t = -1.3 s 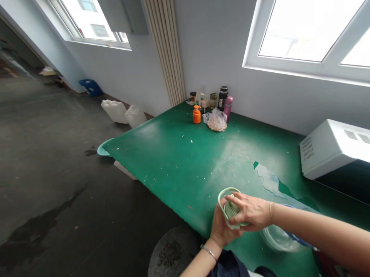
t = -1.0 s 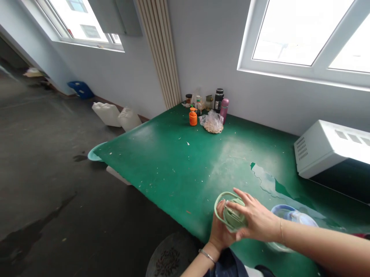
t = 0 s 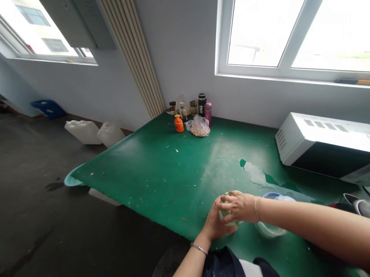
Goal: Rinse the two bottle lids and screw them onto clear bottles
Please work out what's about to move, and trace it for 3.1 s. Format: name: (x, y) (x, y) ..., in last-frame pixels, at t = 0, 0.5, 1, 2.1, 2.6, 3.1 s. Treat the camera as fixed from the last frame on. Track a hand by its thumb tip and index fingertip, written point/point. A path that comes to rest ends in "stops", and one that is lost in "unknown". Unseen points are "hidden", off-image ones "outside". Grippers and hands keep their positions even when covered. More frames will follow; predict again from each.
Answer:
blue bottle lid with handle and straw: (280, 199) (280, 199) (280, 199) (280, 199) (283, 196) (285, 191)
left hand: (234, 230)/(223, 199) (233, 231)/(222, 198) (227, 230)/(225, 200) (243, 228)/(234, 188) (290, 241)/(276, 207) (291, 221)/(272, 190)
right hand: (239, 221)/(226, 223) (228, 226)/(225, 195) (244, 220)/(228, 222) (240, 197)/(231, 197) (282, 203)/(285, 184) (282, 199)/(288, 187)

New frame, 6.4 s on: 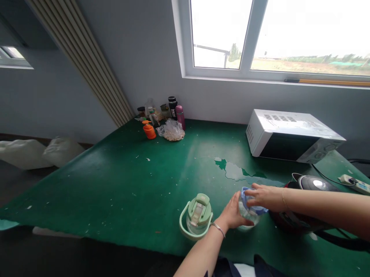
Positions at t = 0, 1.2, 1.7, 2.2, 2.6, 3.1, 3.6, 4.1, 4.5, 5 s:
green bottle lid with handle and straw: (198, 212) (198, 212) (198, 212) (198, 212) (198, 212) (198, 212) (199, 224) (205, 230) (211, 229) (208, 226)
blue bottle lid with handle and straw: (253, 201) (253, 207) (253, 209) (262, 193) (275, 182) (138, 252) (174, 193) (184, 193) (192, 193) (197, 196)
right hand: (265, 209)/(248, 206) (263, 211)/(244, 205) (254, 212)/(245, 193) (280, 200)/(260, 202) (298, 193)/(293, 175) (190, 250)/(193, 207) (189, 244)/(177, 223) (198, 241)/(180, 247) (213, 224)/(213, 219) (214, 215)/(204, 204)

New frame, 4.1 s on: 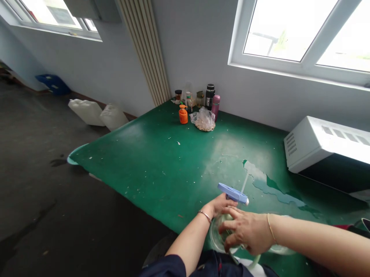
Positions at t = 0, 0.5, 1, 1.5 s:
green bottle lid with handle and straw: (232, 231) (236, 230) (233, 227) (258, 257)
blue bottle lid with handle and straw: (224, 190) (230, 192) (234, 197) (233, 198)
right hand: (247, 255)/(228, 254) (260, 239)/(258, 232) (260, 229)/(248, 211) (272, 251)/(248, 235)

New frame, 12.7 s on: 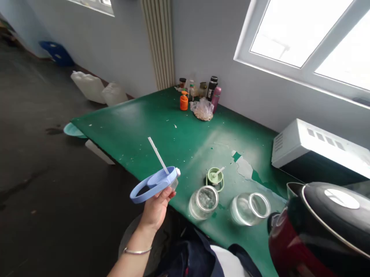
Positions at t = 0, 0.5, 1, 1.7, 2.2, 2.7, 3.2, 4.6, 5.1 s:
blue bottle lid with handle and straw: (157, 184) (236, 190) (328, 213) (308, 209) (300, 204) (281, 198) (265, 199) (257, 198) (257, 200)
red and black electric kettle: hidden hidden hidden (305, 235) (298, 233) (312, 235) (322, 246) stops
left hand: (170, 190)/(167, 184) (253, 209)/(236, 183) (324, 220)/(337, 197) (305, 212)/(319, 199) (298, 208)/(312, 193) (283, 223)/(265, 185) (256, 220)/(255, 188) (245, 221)/(245, 189) unknown

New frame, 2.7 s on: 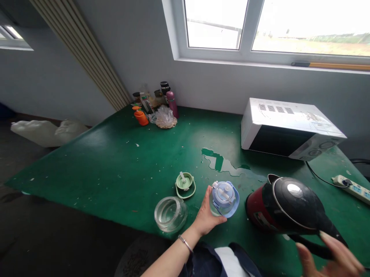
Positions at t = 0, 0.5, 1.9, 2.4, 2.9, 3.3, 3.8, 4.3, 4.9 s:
blue bottle lid with handle and straw: (224, 196) (211, 202) (206, 203) (206, 206) (206, 204) (208, 203) (207, 202) (207, 203) (209, 205)
red and black electric kettle: (286, 206) (295, 213) stops
left hand: (227, 222)/(209, 188) (210, 226)/(203, 194) (201, 231)/(196, 198) unknown
right hand: (279, 239)/(289, 221) (219, 208)/(201, 193) (204, 210)/(195, 216) (204, 214)/(192, 208) (205, 216)/(197, 223) (209, 213)/(194, 202) (208, 212)/(197, 217) (211, 211)/(194, 208) (206, 213)/(198, 199)

